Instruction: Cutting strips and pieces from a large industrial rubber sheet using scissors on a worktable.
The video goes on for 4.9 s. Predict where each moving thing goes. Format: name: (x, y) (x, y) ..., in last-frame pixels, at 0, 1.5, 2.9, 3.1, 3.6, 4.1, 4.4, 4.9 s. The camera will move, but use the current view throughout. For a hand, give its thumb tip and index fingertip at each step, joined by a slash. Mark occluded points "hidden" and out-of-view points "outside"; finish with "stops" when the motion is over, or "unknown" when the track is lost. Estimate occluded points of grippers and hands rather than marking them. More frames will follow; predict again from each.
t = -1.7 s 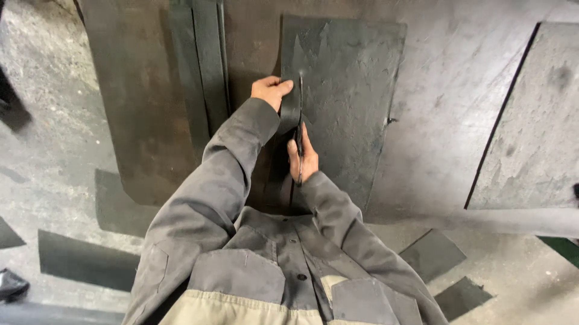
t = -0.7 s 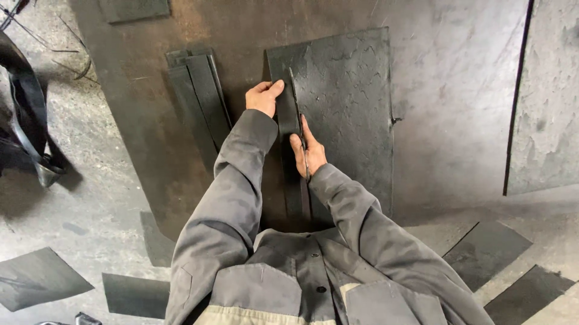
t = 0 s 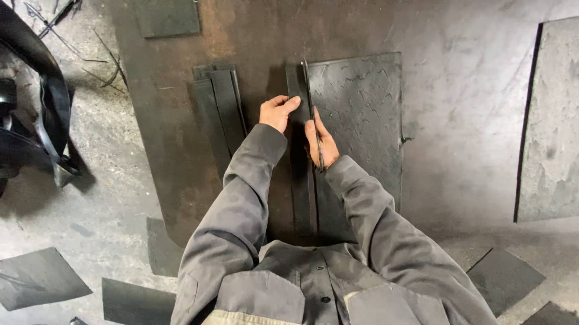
large metal scissors: (313, 116) (366, 108) (315, 23) (358, 83) (355, 123) (355, 98) (281, 101) (288, 109)
stack of rubber strips: (222, 117) (222, 117) (222, 117) (243, 106) (254, 128) (291, 137) (245, 146) (226, 87)
long dark rubber strip: (300, 144) (338, 172) (274, 102) (263, 86) (273, 111) (304, 119) (259, 132) (236, 78)
left hand: (296, 98)/(296, 101) (351, 199)/(349, 181) (287, 180)/(256, 171) (306, 165)/(272, 149) (301, 177)/(281, 160) (329, 189)/(312, 170) (285, 176)/(264, 161) (268, 151)/(230, 129)
right hand: (307, 127)/(313, 109) (348, 162)/(362, 118) (303, 53)/(317, 14) (343, 103)/(360, 73) (349, 138)/(362, 111) (350, 116)/(360, 98) (276, 122)/(282, 101) (278, 119)/(283, 98)

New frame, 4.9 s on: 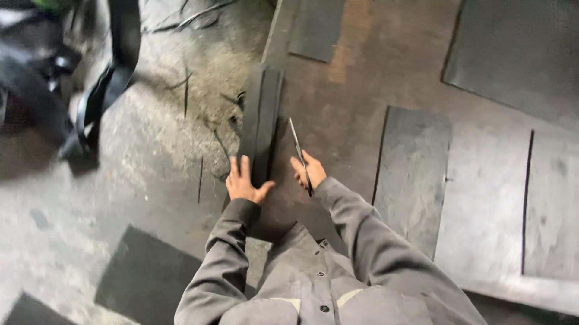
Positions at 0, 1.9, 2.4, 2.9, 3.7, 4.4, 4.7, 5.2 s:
large metal scissors: (301, 157) (322, 212) hidden hidden (307, 248) (316, 227) stops
dark textured rubber sheet: (412, 181) (412, 181) (412, 181) (412, 181) (352, 177) (360, 183) (362, 180) (364, 179)
stack of rubber strips: (261, 125) hidden hidden hidden (303, 141) stops
long dark rubber strip: (267, 125) hidden hidden hidden (305, 145) stops
right hand: (293, 160)/(299, 149) (312, 214)/(315, 220) unknown

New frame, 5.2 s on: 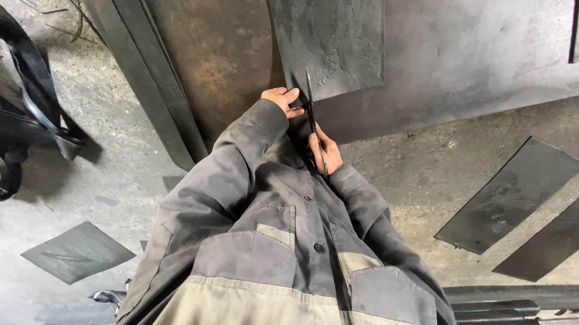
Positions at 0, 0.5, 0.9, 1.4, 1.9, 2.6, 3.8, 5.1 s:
large metal scissors: (314, 123) (309, 117) (308, 120) (308, 122) (306, 115) (307, 106) (306, 93) (300, 72)
dark textured rubber sheet: (329, 43) (329, 44) (322, 46) (325, 56) (327, 56) (321, 61) (311, 51) (280, 9)
long dark rubber strip: hidden hidden hidden (295, 110) (294, 108) (300, 115) (301, 110) (297, 97)
left hand: (295, 90)/(290, 88) (294, 90)/(291, 89) (295, 81)/(288, 86) (296, 107)/(299, 111) (293, 107)/(286, 107) (298, 104)/(300, 106) (295, 86)/(285, 86) (289, 71)/(292, 75)
right hand: (311, 137)/(312, 121) (306, 136)/(313, 115) (305, 135)/(313, 116) (307, 138)/(314, 114) (307, 140)/(314, 115) (304, 138)/(310, 111) (304, 127)/(310, 99) (296, 106)/(298, 85)

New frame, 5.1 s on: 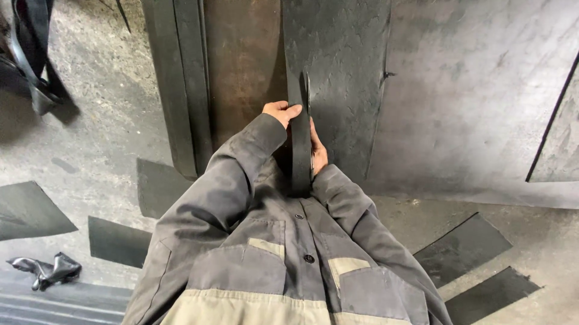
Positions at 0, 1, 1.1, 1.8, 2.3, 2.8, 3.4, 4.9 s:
large metal scissors: (309, 110) (309, 89) (311, 90) (305, 95) (305, 74) (302, 78) (304, 54) (317, 23)
dark textured rubber sheet: (340, 86) (339, 75) (342, 77) (337, 82) (341, 80) (336, 81) (342, 84) (330, 148)
long dark rubber strip: (300, 131) (298, 115) (298, 115) (289, 104) (290, 90) (278, 81) (286, 78) (248, 113)
left hand: (299, 106)/(300, 110) (299, 84)/(298, 86) (300, 85)/(300, 88) (289, 56)/(290, 59) (291, 60)/(292, 67) (288, 37)/(291, 43) (287, 39)/(290, 49) (292, 86)/(303, 86)
right hand: (299, 140)/(304, 120) (302, 121)/(306, 99) (308, 115)/(298, 103) (294, 128)/(309, 101) (307, 86)/(283, 82) (296, 108)/(305, 83) (291, 89)/(303, 59) (306, 63)/(308, 45)

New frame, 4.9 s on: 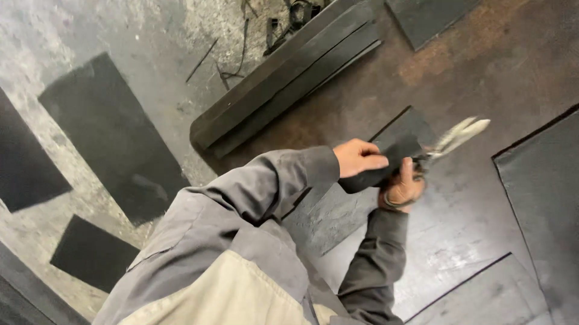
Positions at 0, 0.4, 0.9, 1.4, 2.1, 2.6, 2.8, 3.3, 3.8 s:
large metal scissors: (439, 151) (478, 195) (436, 119) (405, 102) (346, 226) (301, 245) (290, 251) (293, 215) (297, 212)
dark textured rubber sheet: (348, 203) (348, 203) (348, 203) (348, 203) (348, 203) (380, 232) (371, 224) (369, 226) (380, 234)
long dark rubber strip: (385, 169) (360, 209) (309, 153) (304, 135) (331, 164) stops
left hand: (385, 162)/(383, 164) (319, 211)/(322, 204) (257, 178)/(257, 169) (248, 180)/(245, 168) (282, 187)/(281, 176) (291, 202)/(283, 189) (288, 187)/(284, 185) (306, 174)/(299, 164) (304, 177)/(302, 177)
right hand: (409, 161)/(414, 150) (433, 183)/(464, 172) (397, 126)/(443, 102) (385, 97)/(413, 82) (333, 229)/(344, 225) (289, 255)/(301, 242) (281, 262)/(293, 247) (283, 224)/(293, 211) (286, 221)/(296, 207)

